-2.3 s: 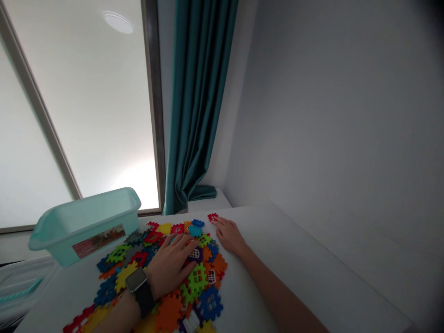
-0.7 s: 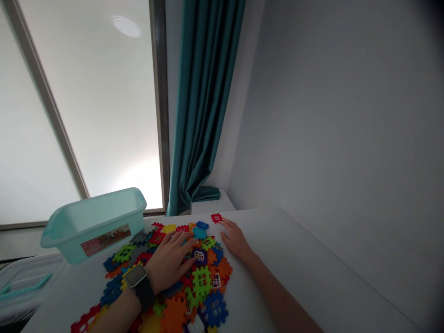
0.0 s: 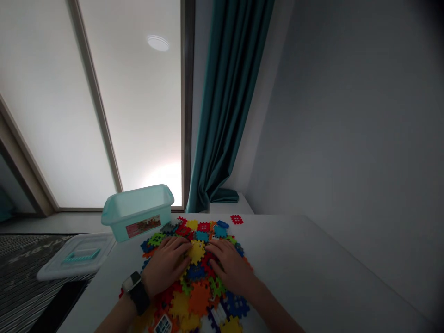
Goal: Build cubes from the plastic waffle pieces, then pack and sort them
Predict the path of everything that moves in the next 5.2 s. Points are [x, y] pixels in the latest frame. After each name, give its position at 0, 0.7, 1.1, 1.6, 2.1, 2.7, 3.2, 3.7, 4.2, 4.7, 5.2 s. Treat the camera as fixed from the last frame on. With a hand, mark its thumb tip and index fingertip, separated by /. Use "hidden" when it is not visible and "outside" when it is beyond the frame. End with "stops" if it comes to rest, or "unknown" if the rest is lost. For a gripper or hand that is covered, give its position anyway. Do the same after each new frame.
solid yellow waffle piece: [197, 252] [195, 252] [196, 251] [196, 250] [195, 250] [203, 263] [205, 264] [203, 264] [204, 261] [198, 264] [198, 264]
left hand: [188, 258]/[195, 250] [194, 267]/[193, 253] [187, 260]/[192, 254] [194, 263]/[189, 255] [187, 260]/[189, 254] [192, 271]/[193, 270] [197, 276]/[201, 260] [195, 273]/[198, 262] [192, 263]/[195, 259] [186, 257]/[191, 257] [187, 258]/[191, 258]
right hand: [212, 261]/[204, 252] [213, 265]/[205, 254] [213, 265]/[205, 254] [212, 266]/[203, 256] [213, 266]/[205, 252] [212, 271]/[205, 262] [213, 273]/[210, 261] [212, 274]/[206, 262] [212, 274]/[208, 262] [211, 274]/[203, 270] [210, 276]/[204, 274]

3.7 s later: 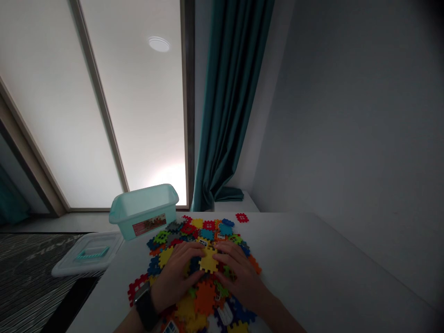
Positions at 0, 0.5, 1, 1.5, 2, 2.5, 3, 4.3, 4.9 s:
left hand: [202, 270]/[204, 260] [198, 261]/[201, 257] [192, 254]/[197, 255] [193, 255]/[197, 256] [197, 254]/[197, 263] [194, 252]/[191, 262] [195, 252]/[198, 260] [205, 276]/[202, 253] [208, 277]/[203, 254]
right hand: [218, 271]/[212, 259] [218, 271]/[214, 259] [217, 271]/[209, 267] [217, 273]/[210, 271] [220, 263]/[220, 266] [215, 272]/[210, 272] [220, 269]/[215, 270] [220, 270]/[211, 264] [218, 273]/[210, 265]

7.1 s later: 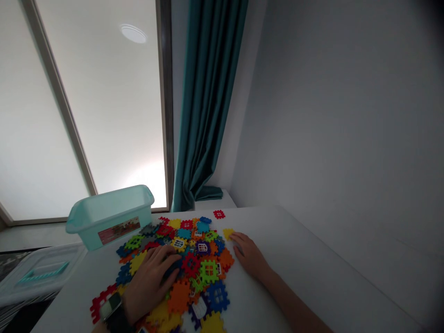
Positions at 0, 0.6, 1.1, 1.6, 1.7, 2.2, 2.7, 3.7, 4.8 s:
solid yellow waffle piece: [229, 235] [223, 226] stops
left hand: [176, 269]/[182, 260] [175, 269]/[182, 256] [175, 267]/[182, 249] [174, 267]/[180, 255] [172, 266]/[179, 255] [165, 266]/[172, 255] [162, 279]/[171, 257] [162, 277]/[169, 255] [143, 261]/[146, 256]
right hand: [235, 247]/[228, 238] [229, 237]/[222, 230] [230, 238]/[223, 229] [229, 240]/[221, 234] [223, 243]/[215, 238] [188, 259]/[178, 255] [191, 267]/[181, 262] [197, 258]/[188, 253] [197, 259]/[189, 257]

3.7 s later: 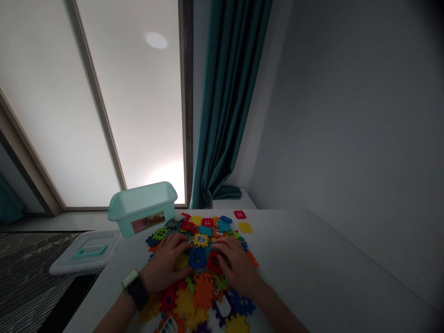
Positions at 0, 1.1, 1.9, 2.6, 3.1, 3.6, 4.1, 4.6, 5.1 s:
solid yellow waffle piece: hidden [168, 252] [188, 249] [203, 261] [203, 257] [203, 257] [203, 257] [205, 262] [201, 261]
left hand: [187, 270]/[193, 250] [170, 252]/[172, 248] [185, 259]/[192, 241] [199, 271]/[206, 253] [196, 270]/[201, 246] [191, 268]/[197, 248] [190, 268]/[197, 247] [197, 265]/[199, 256] [192, 250]/[192, 261]
right hand: [221, 256]/[211, 250] [220, 258]/[212, 254] [216, 262]/[209, 247] [214, 269]/[209, 255] [217, 267]/[212, 253] [216, 266]/[212, 254] [215, 266]/[211, 254] [216, 261]/[210, 261] [215, 259]/[209, 252]

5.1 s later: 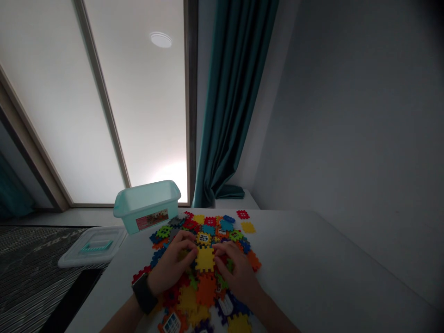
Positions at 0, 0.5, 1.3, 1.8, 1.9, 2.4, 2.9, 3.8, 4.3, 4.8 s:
solid yellow waffle piece: [205, 259] [204, 260] [210, 258] [203, 253] [203, 254] [206, 254] [208, 255] [244, 233] [249, 226] [249, 226]
left hand: [196, 248]/[195, 259] [195, 247]/[194, 258] [201, 261]/[203, 262] [195, 264]/[196, 247] [196, 263]/[197, 247] [199, 264]/[199, 247] [201, 266]/[200, 249] [199, 259]/[205, 249] stops
right hand: [218, 258]/[212, 251] [217, 260]/[214, 260] [222, 259]/[216, 258] [219, 266]/[210, 255] [217, 267]/[209, 256] [217, 265]/[210, 260] [214, 267]/[210, 258] [248, 244]/[245, 236] [253, 231]/[251, 227] [251, 231]/[250, 227]

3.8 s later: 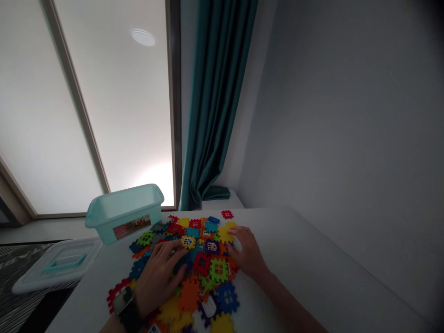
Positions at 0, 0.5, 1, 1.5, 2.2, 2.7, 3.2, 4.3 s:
solid yellow waffle piece: [226, 233] [232, 225] stops
left hand: [181, 264]/[188, 253] [181, 264]/[188, 253] [180, 262]/[187, 251] [180, 261]/[187, 251] [178, 262]/[187, 252] [175, 259]/[182, 251] [171, 258]/[177, 253] [142, 248]/[144, 242]
right hand: [230, 243]/[228, 235] [236, 230]/[235, 226] [235, 231]/[234, 227] [234, 231]/[234, 228] [235, 232]/[234, 228] [220, 240]/[215, 237] [198, 264]/[190, 260] [201, 265]/[194, 263]

